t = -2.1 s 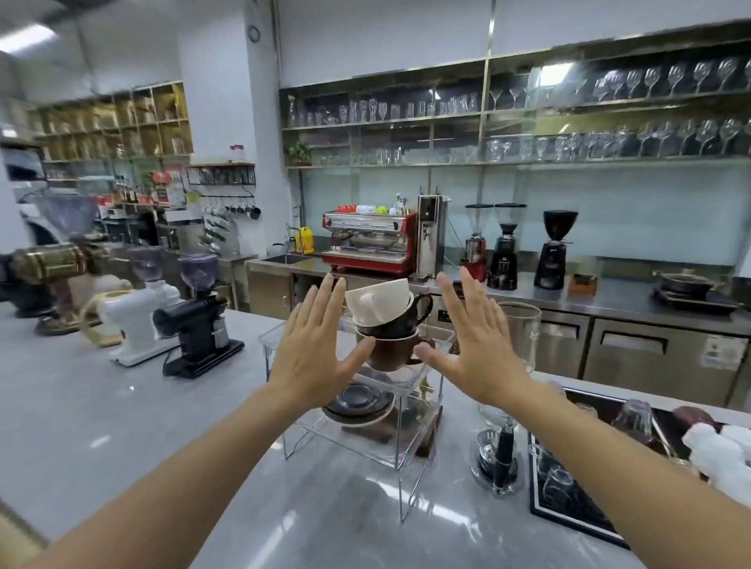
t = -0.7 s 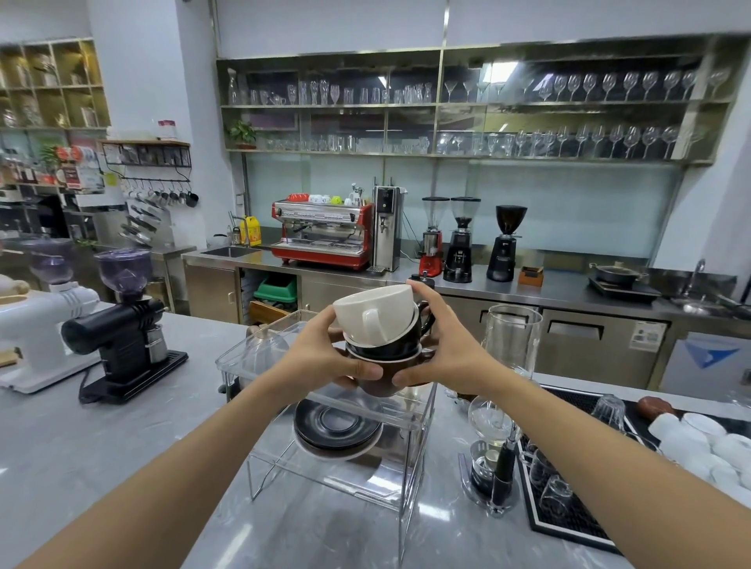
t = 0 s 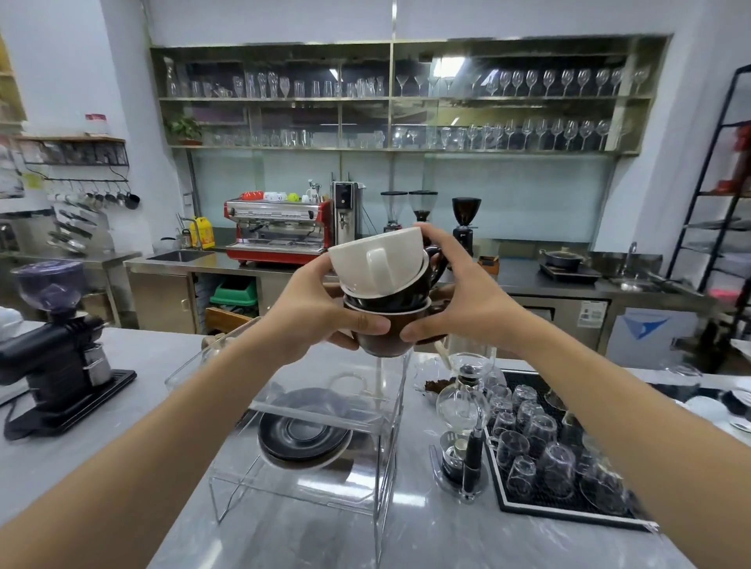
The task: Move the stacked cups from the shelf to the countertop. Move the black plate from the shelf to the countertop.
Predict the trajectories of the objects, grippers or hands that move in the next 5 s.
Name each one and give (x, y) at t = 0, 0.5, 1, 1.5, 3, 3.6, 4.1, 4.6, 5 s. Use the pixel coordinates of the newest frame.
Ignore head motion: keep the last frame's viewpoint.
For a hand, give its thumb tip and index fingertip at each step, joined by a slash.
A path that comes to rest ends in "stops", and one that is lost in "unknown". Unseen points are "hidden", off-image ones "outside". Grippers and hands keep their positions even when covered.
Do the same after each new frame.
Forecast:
white cup: (377, 263) (491, 301) (517, 425) (490, 495) stops
black cup with white inside: (393, 298) (498, 341) (528, 473) (508, 543) (487, 537) stops
brown cup: (388, 333) (496, 373) (528, 494) (510, 563) (494, 550) stops
left hand: (386, 338)/(372, 264) (500, 385)/(484, 301) (533, 517)/(501, 415) (505, 564)/(478, 475) outside/(451, 508) outside outside (263, 548)/(250, 492) (275, 452)/(262, 415)
right hand: (404, 337)/(409, 227) (521, 382)/(527, 260) (543, 505)/(545, 389) (503, 563)/(512, 463) outside/(544, 506) outside outside (283, 534)/(305, 469) (300, 448)/(321, 407)

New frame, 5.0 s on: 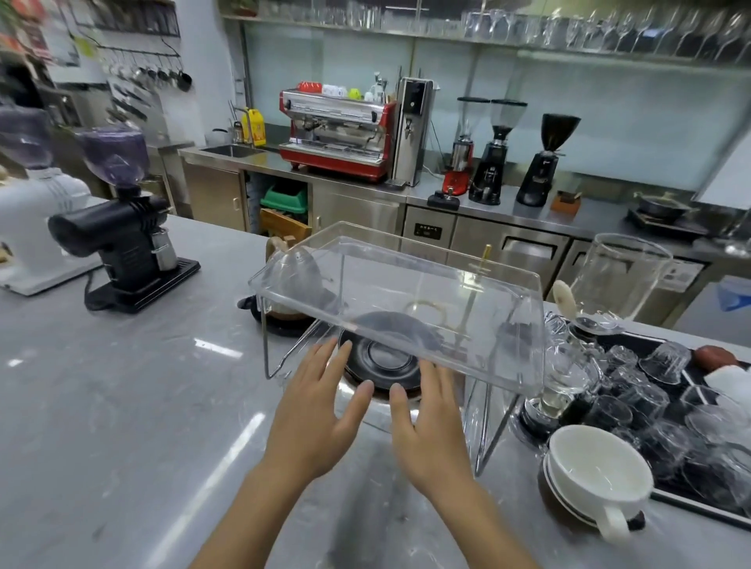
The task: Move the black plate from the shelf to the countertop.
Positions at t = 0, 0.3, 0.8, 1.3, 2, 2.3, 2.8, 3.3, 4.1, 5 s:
black plate: (390, 350) (390, 350) (391, 347) (392, 349) (351, 400) (335, 445) (378, 541) outside outside outside
brown plate: (387, 393) (386, 396) (384, 401) (380, 405) (337, 463) (322, 512) outside outside hidden hidden
left hand: (368, 382)/(348, 336) (374, 348)/(365, 315) (367, 317)/(359, 305) (363, 318)/(369, 311) (301, 365)/(321, 349) (282, 417)/(300, 390) (321, 520)/(337, 481) outside/(457, 558) outside outside
right hand: (395, 382)/(417, 340) (404, 356)/(438, 325) (410, 354)/(416, 332) (405, 340)/(440, 319) (366, 398)/(416, 359) (354, 447)/(409, 397) (401, 545)/(451, 481) outside outside outside

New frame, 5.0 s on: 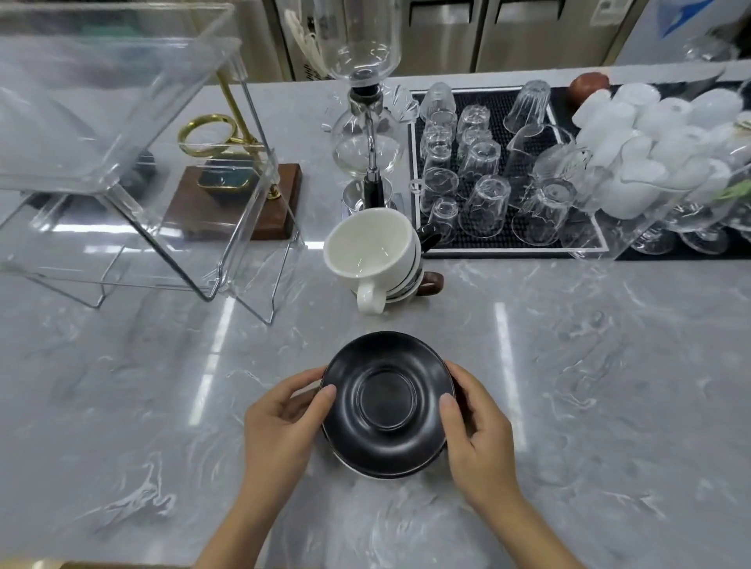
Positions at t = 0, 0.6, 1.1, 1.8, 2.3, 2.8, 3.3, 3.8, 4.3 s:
black plate: (387, 401) (387, 401) (387, 402) (389, 403) (436, 393) (541, 345) (553, 312) (551, 306) (551, 305)
left hand: (331, 391)/(326, 371) (312, 385)/(320, 390) (331, 389)/(313, 422) (329, 389)/(306, 424) (377, 372)/(352, 407) (489, 317)/(461, 349) (505, 285)/(484, 309) (505, 285)/(486, 302) (508, 285)/(486, 299)
right hand: (446, 394)/(442, 358) (466, 392)/(456, 397) (443, 386)/(467, 422) (442, 385)/(474, 420) (497, 382)/(528, 423) (602, 338)/(622, 378) (609, 304)/(629, 340) (602, 298)/(622, 329) (597, 298)/(632, 327)

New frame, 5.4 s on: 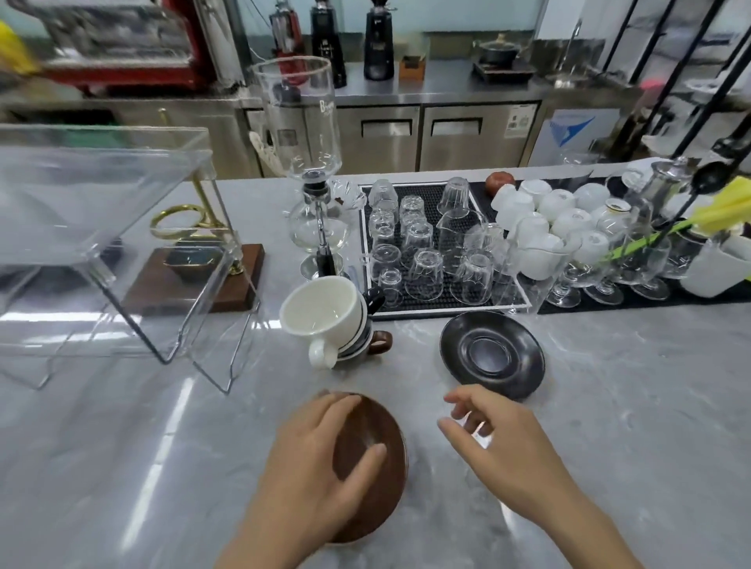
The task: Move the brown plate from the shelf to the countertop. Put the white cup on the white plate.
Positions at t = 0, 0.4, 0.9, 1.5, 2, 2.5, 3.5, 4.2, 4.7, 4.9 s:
brown plate: (356, 465) (356, 465) (342, 459) (342, 458) (376, 442) (485, 466) (508, 479) (511, 467) stops
left hand: (383, 451)/(361, 404) (308, 467)/(296, 438) (287, 465)/(266, 497) (285, 461)/(266, 496) (319, 437)/(295, 472) (439, 446)/(411, 471) (467, 452)/(443, 461) (457, 459)/(422, 494) (353, 457)/(321, 424) (338, 452)/(291, 384)
right hand: (444, 425)/(441, 404) (407, 451)/(408, 437) (391, 451)/(418, 479) (393, 452)/(422, 473) (433, 440)/(465, 471) (551, 478)/(590, 523) (571, 488)/(603, 531) (541, 470)/(585, 511) (408, 462)/(421, 381) (376, 464)/(390, 370)

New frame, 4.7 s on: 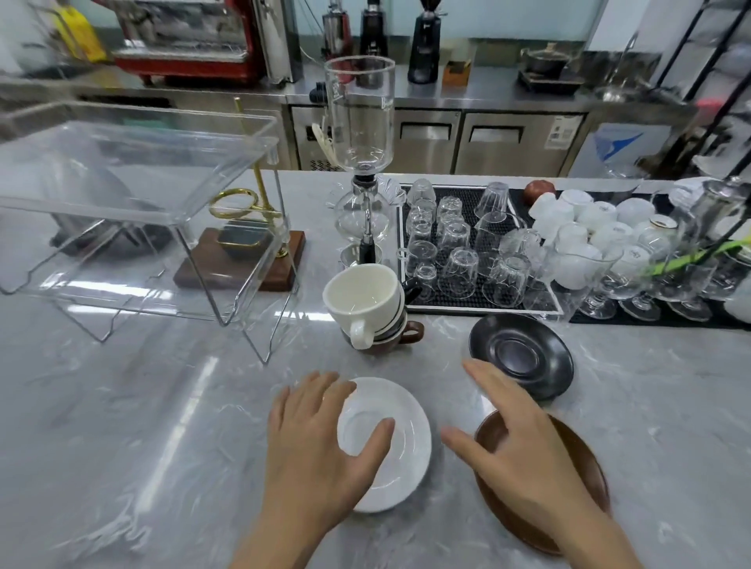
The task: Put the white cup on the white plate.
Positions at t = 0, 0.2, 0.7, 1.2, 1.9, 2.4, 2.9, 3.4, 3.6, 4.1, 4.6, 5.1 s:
white cup: (361, 297) (361, 297) (361, 297) (361, 297) (362, 294) (363, 287) (356, 316) (360, 360) (370, 370) (369, 377) (370, 408) (368, 419)
left hand: (386, 427)/(356, 397) (373, 420)/(331, 357) (370, 380)/(324, 327) (378, 336)/(333, 298) (381, 351)/(343, 288) (382, 349)/(339, 284) (370, 395)/(328, 311) (331, 434)/(323, 334) (323, 434)/(327, 355) (307, 413)/(322, 390) (310, 444)/(330, 431) (315, 459)/(334, 442)
right hand: (437, 437)/(455, 365) (409, 434)/(428, 351) (386, 379)/(409, 305) (378, 325)/(398, 258) (372, 330)/(380, 265) (370, 326)/(383, 252) (368, 357)/(374, 283) (396, 398)/(383, 318) (404, 417)/(383, 328) (403, 411)/(391, 345) (402, 446)/(391, 378) (406, 460)/(388, 394)

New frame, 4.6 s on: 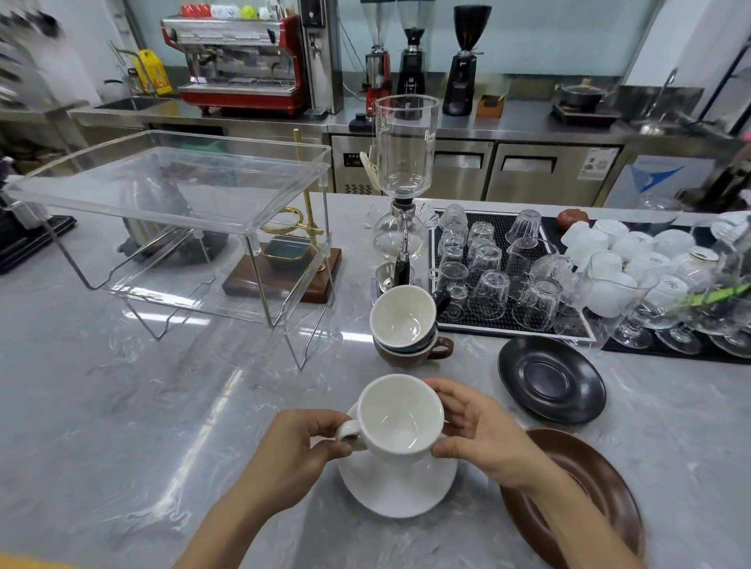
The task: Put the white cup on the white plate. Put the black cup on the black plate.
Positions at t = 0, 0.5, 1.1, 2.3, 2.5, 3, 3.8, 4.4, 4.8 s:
white cup: (400, 418) (397, 428) (398, 433) stops
black cup with white inside: (404, 319) (404, 319) (404, 319) (404, 319) (404, 319) (404, 319) (412, 294) (410, 297) (412, 288)
left hand: (343, 446)/(364, 433) (347, 461)/(367, 444) (353, 456)/(354, 441) (364, 435)/(355, 407) (373, 410)/(362, 374) (397, 370)/(380, 316) (426, 348)/(391, 282) (422, 350)/(393, 294) (424, 342)/(396, 281)
right hand: (431, 456)/(422, 390) (434, 471)/(419, 405) (422, 473)/(416, 399) (416, 465)/(422, 378) (418, 438)/(424, 357) (437, 365)/(444, 310) (444, 299)/(441, 281) (431, 293)/(431, 295) (438, 284)/(442, 295)

